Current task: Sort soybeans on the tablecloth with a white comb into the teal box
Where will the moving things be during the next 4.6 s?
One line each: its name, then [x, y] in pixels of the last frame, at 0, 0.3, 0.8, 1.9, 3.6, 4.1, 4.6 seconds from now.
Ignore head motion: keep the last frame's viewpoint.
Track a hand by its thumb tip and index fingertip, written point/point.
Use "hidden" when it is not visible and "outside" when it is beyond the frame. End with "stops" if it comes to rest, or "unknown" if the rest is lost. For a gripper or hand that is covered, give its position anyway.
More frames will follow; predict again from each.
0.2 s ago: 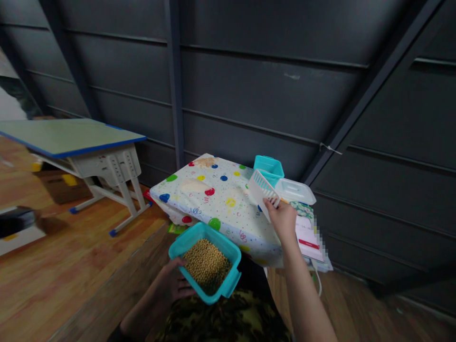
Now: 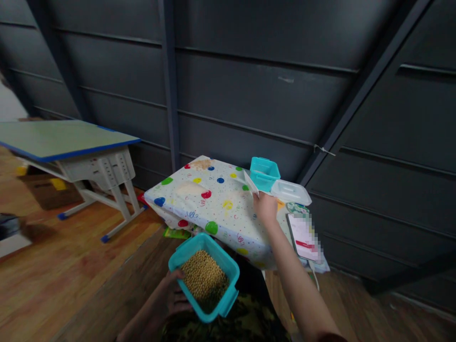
left hand: [186, 273]/[187, 272] [187, 275]/[188, 274] [185, 279]/[188, 277] stops
right hand: [256, 195]/[257, 197] [257, 191]/[258, 193] [260, 189]/[260, 189] [266, 194]/[260, 192] [263, 188]/[260, 188] [257, 190]/[256, 191] [256, 193]/[255, 194]

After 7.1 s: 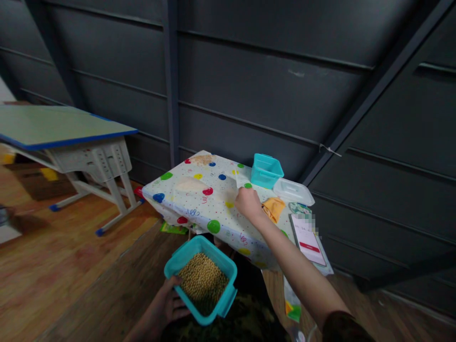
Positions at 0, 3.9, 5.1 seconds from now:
white comb: [233, 187] [233, 169] [215, 152]
right hand: [242, 198]/[239, 198] [240, 170]/[239, 166] [212, 156]/[216, 154]

